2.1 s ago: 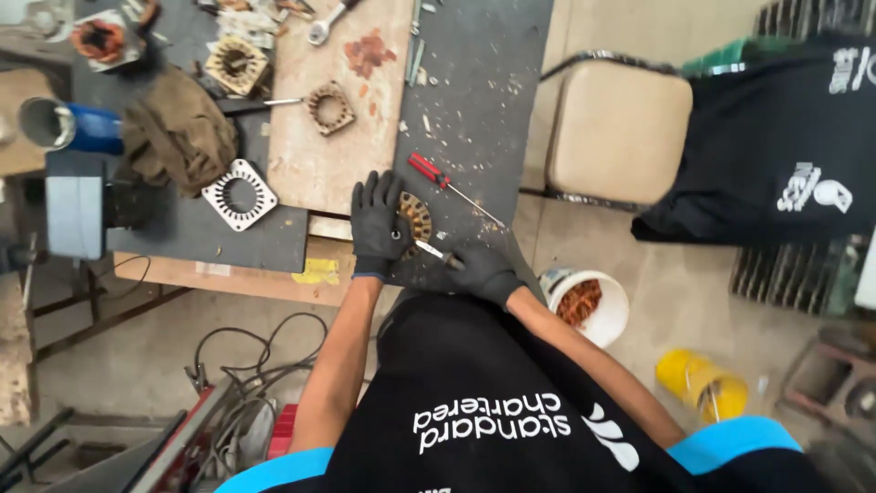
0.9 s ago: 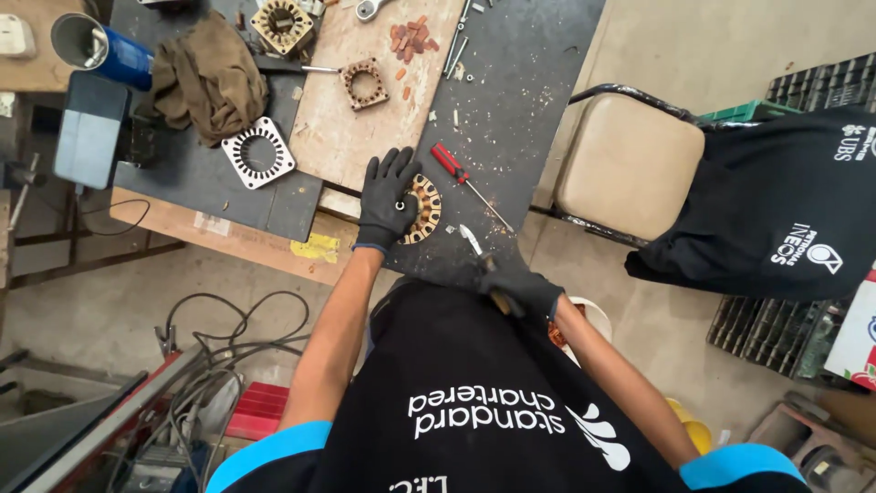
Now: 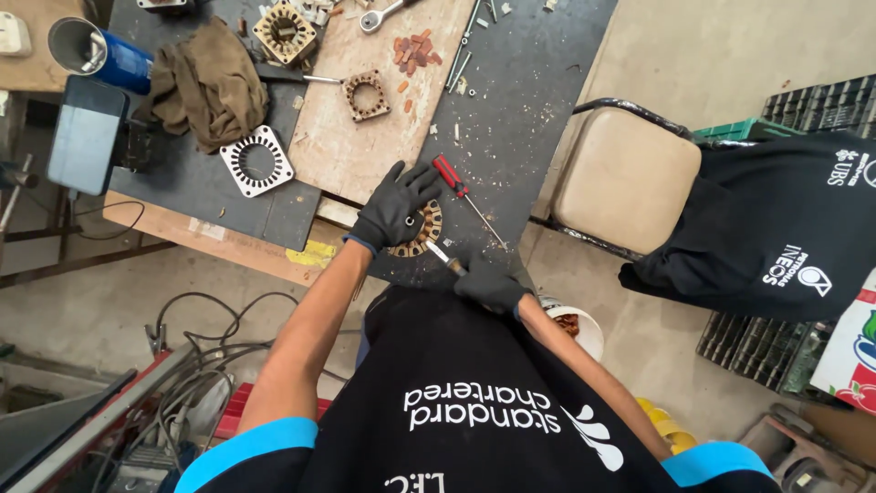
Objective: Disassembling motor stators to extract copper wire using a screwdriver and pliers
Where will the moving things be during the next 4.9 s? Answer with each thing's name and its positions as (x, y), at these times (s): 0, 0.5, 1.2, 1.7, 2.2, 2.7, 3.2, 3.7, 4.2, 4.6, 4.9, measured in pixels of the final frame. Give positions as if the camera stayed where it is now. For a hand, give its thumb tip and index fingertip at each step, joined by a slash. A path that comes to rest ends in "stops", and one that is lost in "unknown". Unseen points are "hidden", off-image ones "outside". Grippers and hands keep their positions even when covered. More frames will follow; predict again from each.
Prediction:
right hand: (451, 301)/(459, 272) (452, 284)/(465, 263) (447, 278)/(465, 258) (446, 282)/(464, 260) (446, 281)/(462, 259) stops

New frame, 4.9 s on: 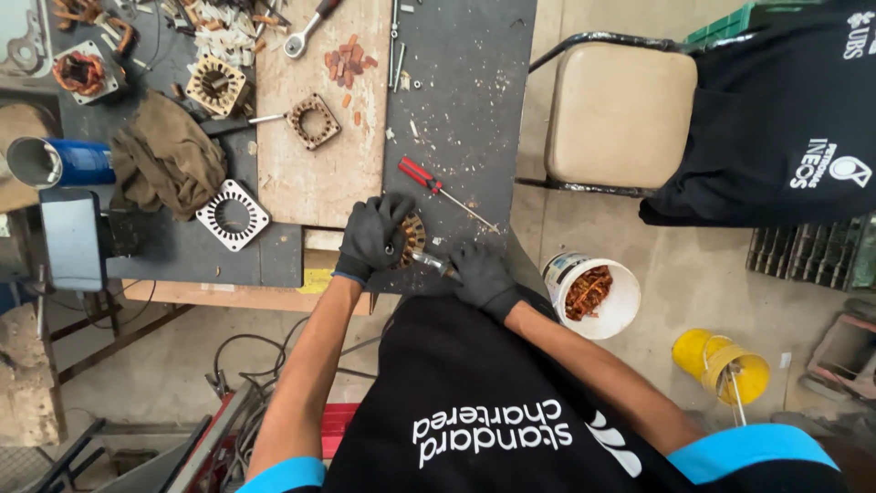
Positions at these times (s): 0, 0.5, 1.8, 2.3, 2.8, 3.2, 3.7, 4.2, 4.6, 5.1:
round slotted motor stator: (396, 240) (392, 232) (397, 239) (395, 237) (393, 236) (395, 242) (396, 242) (397, 242) (399, 237) (395, 222)

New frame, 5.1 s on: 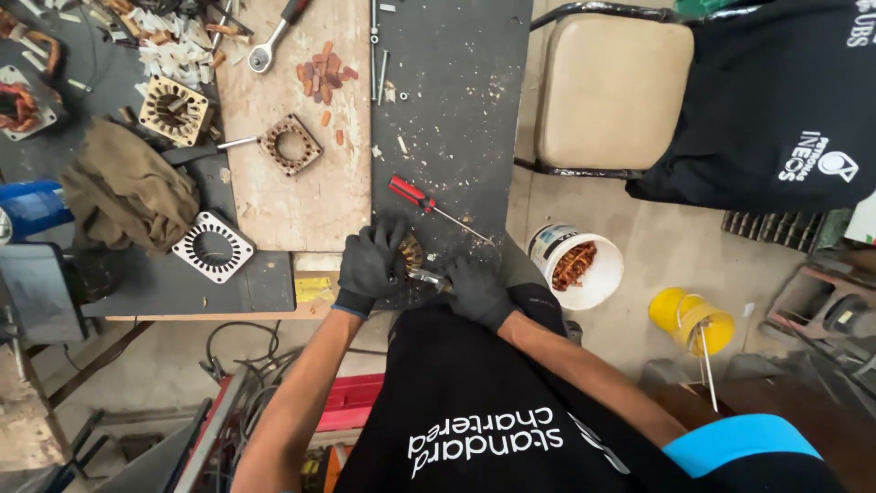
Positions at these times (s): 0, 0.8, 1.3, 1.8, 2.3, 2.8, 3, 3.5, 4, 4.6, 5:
round slotted motor stator: (394, 256) (400, 271) (398, 273) (398, 272) (398, 274) (397, 273) (399, 273) (399, 272) (395, 270) (397, 279) (396, 278)
left hand: (401, 261)/(406, 214) (405, 265)/(411, 229) (402, 266)/(412, 231) (401, 265)/(414, 227) (402, 267)/(412, 229) (401, 267)/(410, 229) (401, 266)/(410, 229) (401, 266)/(407, 228) (401, 264)/(409, 223) (403, 273)/(408, 233) (401, 269)/(411, 231)

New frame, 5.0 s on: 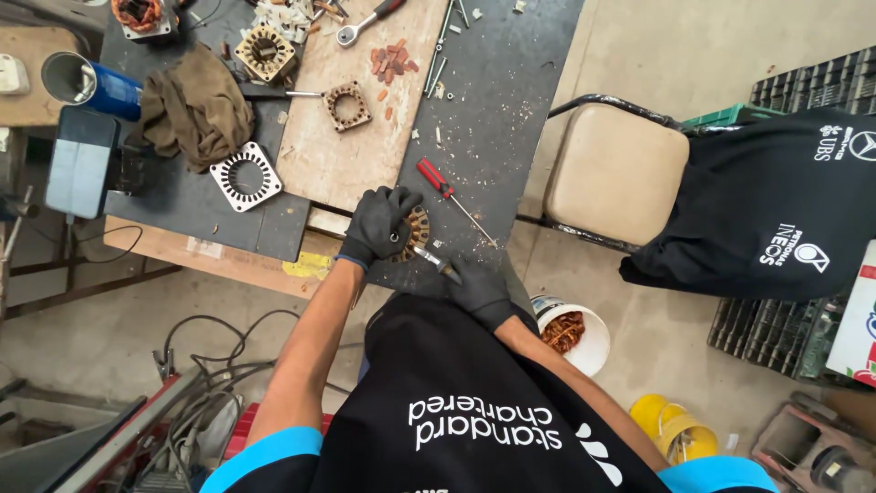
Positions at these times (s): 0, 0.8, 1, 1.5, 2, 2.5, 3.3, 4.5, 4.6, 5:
left hand: (406, 227)/(426, 188) (405, 227)/(423, 182) (405, 227)/(421, 180) (403, 221)/(420, 183) (408, 227)/(425, 188) (405, 227)/(424, 186) (404, 225)/(420, 181) (407, 226)/(424, 187) (412, 228)/(408, 178) (402, 218)/(419, 179)

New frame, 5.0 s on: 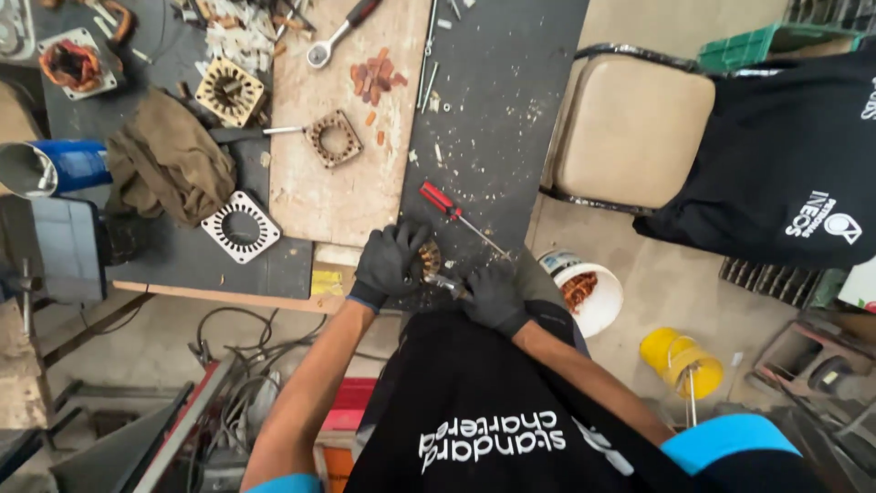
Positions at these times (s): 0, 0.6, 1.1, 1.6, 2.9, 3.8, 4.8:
left hand: (419, 261)/(432, 220) (420, 269)/(433, 233) (418, 269)/(431, 233) (415, 265)/(428, 217) (421, 268)/(433, 232) (417, 265)/(428, 218) (433, 256)/(449, 215)
right hand: (452, 292)/(469, 277) (461, 306)/(468, 285) (454, 298)/(461, 274) (449, 292)/(458, 276) (456, 306)/(464, 283) (451, 292)/(460, 274) (451, 312)/(448, 294)

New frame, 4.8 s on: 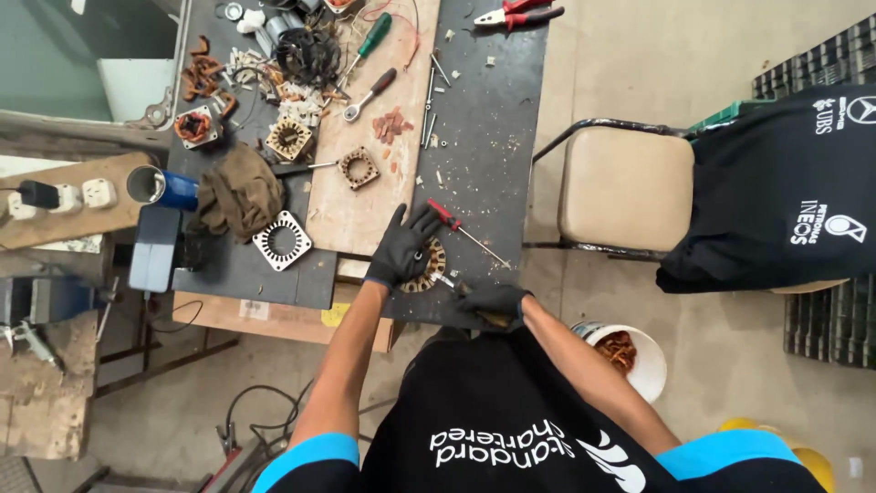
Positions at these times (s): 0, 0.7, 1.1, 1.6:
left hand: (434, 258)/(446, 219) (414, 260)/(419, 227) (418, 258)/(419, 225) (421, 260)/(424, 226)
right hand: (451, 305)/(451, 297) (450, 302)/(459, 296) (474, 320)/(471, 308) (456, 316)/(455, 297)

